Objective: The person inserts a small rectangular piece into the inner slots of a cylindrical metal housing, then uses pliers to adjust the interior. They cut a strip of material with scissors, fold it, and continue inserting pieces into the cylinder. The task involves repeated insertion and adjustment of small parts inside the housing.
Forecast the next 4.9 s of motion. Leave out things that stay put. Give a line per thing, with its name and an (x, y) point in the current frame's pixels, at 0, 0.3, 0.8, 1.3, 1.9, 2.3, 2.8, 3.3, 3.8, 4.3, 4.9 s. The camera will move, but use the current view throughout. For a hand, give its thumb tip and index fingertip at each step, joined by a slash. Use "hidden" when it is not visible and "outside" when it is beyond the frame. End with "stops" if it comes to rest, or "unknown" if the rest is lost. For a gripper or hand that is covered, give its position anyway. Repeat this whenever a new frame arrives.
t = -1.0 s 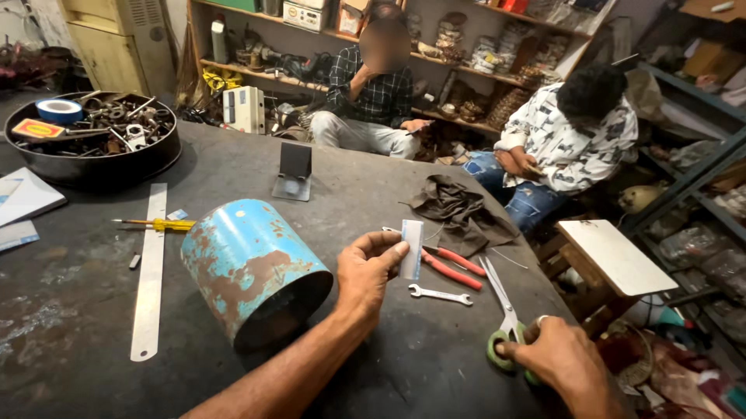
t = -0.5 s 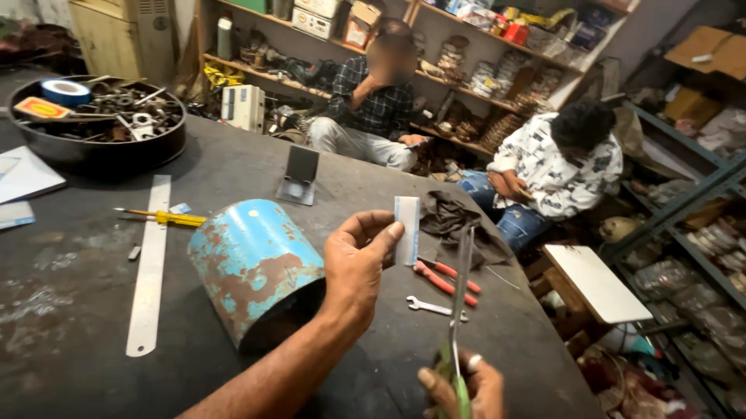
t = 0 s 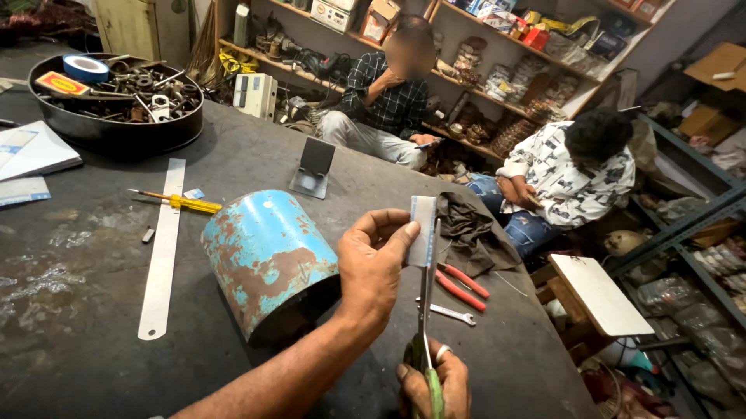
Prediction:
white strip with blue edge: (422, 230) (423, 233) (424, 234) (423, 234) (428, 236) (430, 238) (431, 236) (423, 230) (450, 229) (451, 230) (444, 239)
left hand: (413, 224)/(410, 219) (415, 228)/(411, 222) (416, 228)/(412, 223) (417, 229)/(413, 223) (419, 231)/(414, 224) (421, 232)/(416, 224) (422, 232)/(417, 225) (412, 224)/(411, 214) (395, 265)/(402, 253) (445, 254)/(443, 243) (439, 267)/(435, 256)
right hand: (403, 369)/(406, 346) (400, 362)/(406, 347) (409, 358)/(416, 346) (408, 362)/(414, 352) (398, 368)/(408, 353) (405, 362)/(410, 354) (402, 361)/(408, 360) (406, 358)/(411, 353) (411, 355)/(414, 350) (402, 360)/(415, 357) (419, 356)/(440, 349)

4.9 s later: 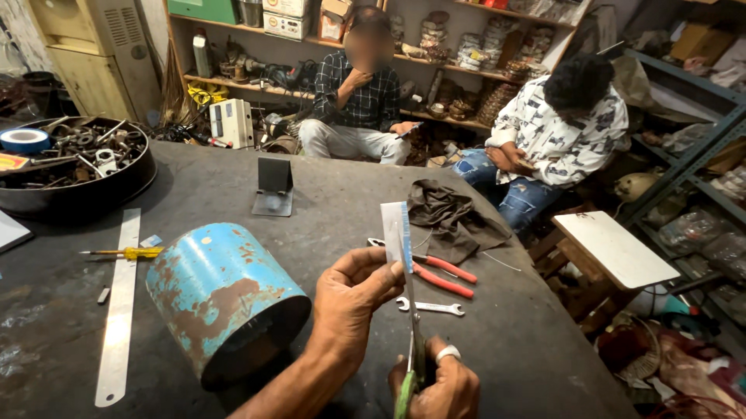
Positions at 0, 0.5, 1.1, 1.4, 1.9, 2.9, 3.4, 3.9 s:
green-handled scissors: (413, 338) (415, 340) (420, 337) (419, 337) (416, 346) (419, 348) (424, 344) (435, 334)
white strip with blue edge: (396, 235) (395, 237) (397, 250) (393, 251) (395, 277) (399, 286) (409, 306) (409, 330)
left hand: (394, 267)/(392, 254) (394, 264)/(392, 250) (395, 259)/(392, 245) (392, 257)/(389, 240) (385, 254)/(385, 237) (390, 261)/(390, 243) (408, 276)/(412, 262) (416, 289)/(421, 279)
right hand: (403, 359)/(425, 347) (414, 360)/(425, 356) (415, 363)/(428, 361) (415, 361)/(426, 364) (406, 368)/(424, 368) (410, 368)/(424, 361) (416, 357)/(437, 345) (429, 351)/(441, 349)

